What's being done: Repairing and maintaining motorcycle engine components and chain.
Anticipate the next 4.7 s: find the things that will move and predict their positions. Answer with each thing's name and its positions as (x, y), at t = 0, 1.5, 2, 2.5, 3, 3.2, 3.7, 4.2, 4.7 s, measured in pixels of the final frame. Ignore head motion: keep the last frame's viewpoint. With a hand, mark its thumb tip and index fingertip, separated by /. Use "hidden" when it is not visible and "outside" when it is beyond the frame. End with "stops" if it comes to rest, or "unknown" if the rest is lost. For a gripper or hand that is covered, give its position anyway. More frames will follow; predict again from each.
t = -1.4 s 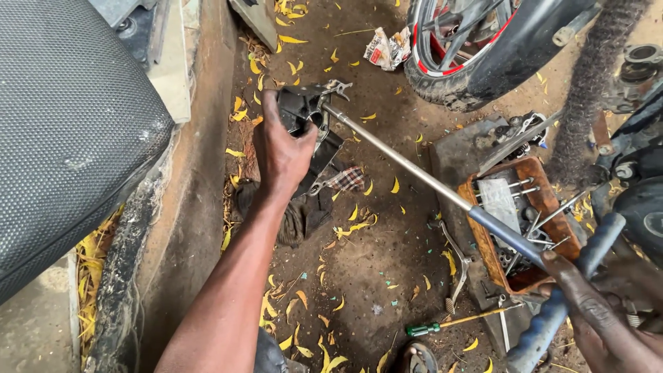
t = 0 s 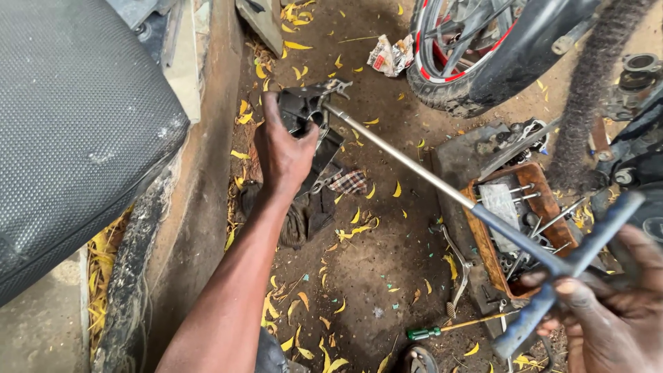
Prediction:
black metal engine cover: (313, 135) (307, 139) (316, 147) (323, 150) (332, 142) (330, 143) (315, 143) (326, 146) (331, 146)
T-handle socket wrench with blue grip: (462, 200) (447, 201) (449, 208) (447, 240) (457, 248) (453, 241) (453, 252) (451, 256) (456, 260)
left hand: (311, 122)/(288, 101) (305, 123)/(274, 95) (312, 135)/(290, 107) (322, 140)/(305, 105) (334, 140)/(324, 108) (326, 135)/(310, 104) (311, 131)/(288, 96) (325, 134)/(304, 103) (329, 134)/(308, 103)
right hand: (565, 279)/(608, 230) (524, 304)/(526, 249) (543, 299)/(542, 257) (504, 295)/(527, 277) (499, 313)/(514, 304) (501, 309)/(520, 297) (507, 313)/(529, 299) (508, 319)/(531, 306) (513, 325)/(534, 305)

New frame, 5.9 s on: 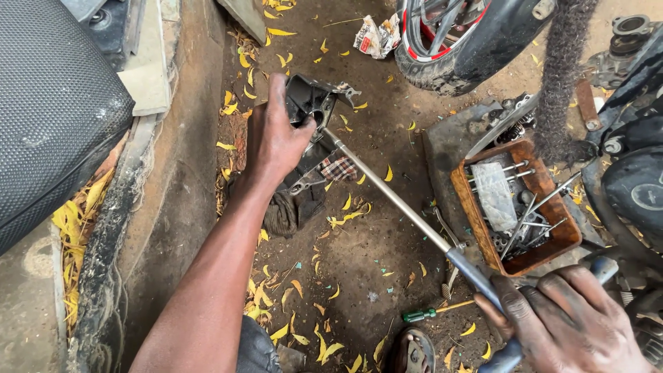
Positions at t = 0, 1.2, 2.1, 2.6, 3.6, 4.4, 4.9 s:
black metal engine cover: (314, 131) (316, 131) (318, 131) (316, 128) (315, 127) (298, 122) (296, 120)
T-handle socket wrench with blue grip: (440, 241) (444, 243) (445, 244) (447, 235) (444, 238) (451, 187) (450, 189)
left hand: (311, 117)/(291, 85) (313, 117)/(292, 83) (315, 120)/(297, 82) (313, 115)/(293, 80) (310, 113)/(289, 82) (293, 107)/(267, 82) (293, 106)/(264, 80)
right hand: (504, 309)/(524, 297) (505, 305)/(516, 282) (500, 307)/(519, 289) (500, 290)/(520, 272) (491, 299)/(512, 283) (545, 249)/(564, 202) (569, 254)/(554, 226)

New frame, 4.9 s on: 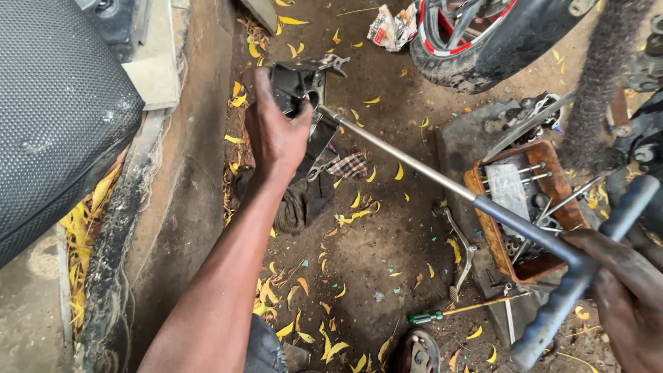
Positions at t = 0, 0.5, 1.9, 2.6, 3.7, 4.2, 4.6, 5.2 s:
T-handle socket wrench with blue grip: (465, 194) (471, 172) (467, 178) (474, 178) (474, 167) (467, 182) (475, 173) (470, 183)
right hand: (589, 268)/(575, 239) (615, 241)/(594, 235) (583, 244)/(568, 194) (581, 238)/(585, 217) (602, 235)/(589, 211) (593, 229)/(596, 208) (593, 254)/(589, 222) (604, 233)/(610, 195)

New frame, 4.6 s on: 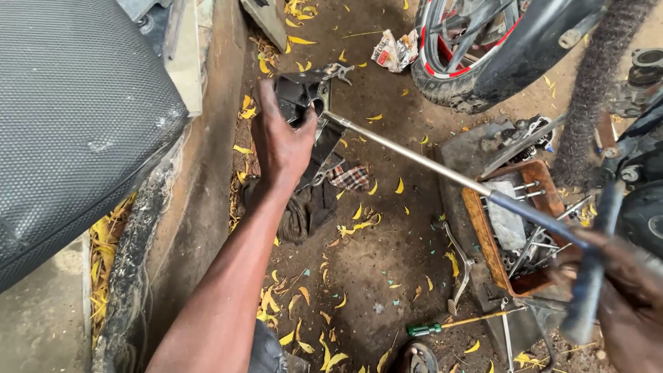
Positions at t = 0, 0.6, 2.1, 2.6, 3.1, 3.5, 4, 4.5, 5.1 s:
black metal engine cover: (315, 124) (317, 126) (314, 120) (318, 123) (317, 122) (321, 118) (307, 133) (316, 141) (320, 145)
T-handle socket wrench with blue grip: (477, 188) (472, 197) (479, 191) (475, 205) (472, 203) (471, 215) (444, 208) (451, 206) (453, 241)
left hand: (311, 110)/(283, 87) (313, 111)/(288, 86) (310, 105)/(278, 79) (313, 107)/(286, 80) (312, 109)/(287, 85) (315, 112)/(292, 89) (304, 117)/(264, 81) (313, 123)/(284, 91) (322, 127)/(299, 95)
right hand: (591, 268)/(586, 237) (601, 247)/(606, 212) (582, 285)/(605, 235) (581, 279)/(577, 251) (581, 270)/(565, 273) (608, 261)/(581, 272) (578, 270)/(608, 222) (570, 298)/(582, 237) (509, 294)/(498, 250)

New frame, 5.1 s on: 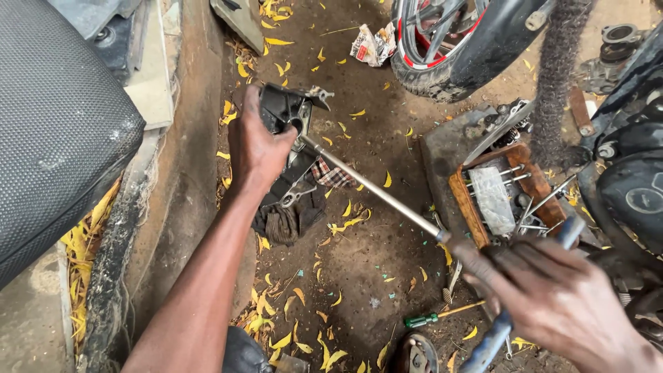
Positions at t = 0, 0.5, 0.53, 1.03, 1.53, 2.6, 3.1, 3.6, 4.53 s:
black metal engine cover: (293, 144) (295, 143) (295, 144) (294, 144) (296, 143) (303, 142) (284, 148) (267, 153) (334, 176)
T-handle socket wrench with blue grip: (431, 229) (420, 236) (420, 237) (420, 235) (421, 237) (424, 238) (400, 225) (396, 229) (492, 296)
left hand: (294, 126)/(267, 95) (296, 125)/(273, 97) (296, 126)/(273, 97) (295, 126)/(275, 101) (298, 127)/(280, 104) (304, 128)/(284, 99) unknown
right hand: (489, 277)/(474, 234) (482, 304)/(458, 273) (481, 306)/(457, 274) (477, 302)/(457, 273) (478, 305)/(457, 276) (487, 309)/(460, 281) (473, 284)/(452, 264) (471, 278)/(458, 266) (533, 356)/(520, 343)

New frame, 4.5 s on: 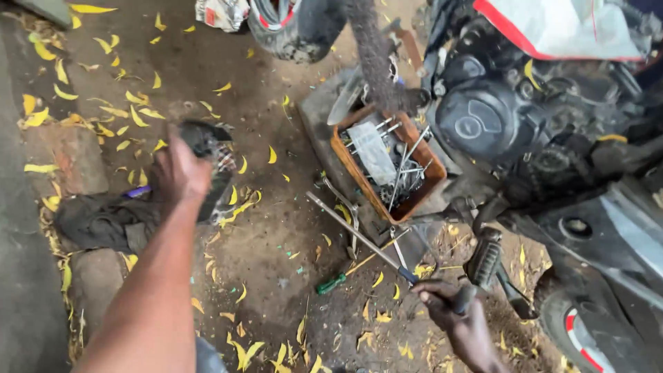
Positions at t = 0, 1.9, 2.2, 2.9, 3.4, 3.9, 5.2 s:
black metal engine cover: (210, 171) (234, 191) (232, 182) (298, 165) stops
T-handle socket wrench with blue grip: (385, 257) (319, 260) stops
left hand: (210, 161)/(164, 124) (230, 182)/(218, 174) (231, 184)/(188, 181) (265, 233)/(249, 229) (386, 111)/(381, 85) (411, 96)/(421, 56) (363, 93)/(365, 58)

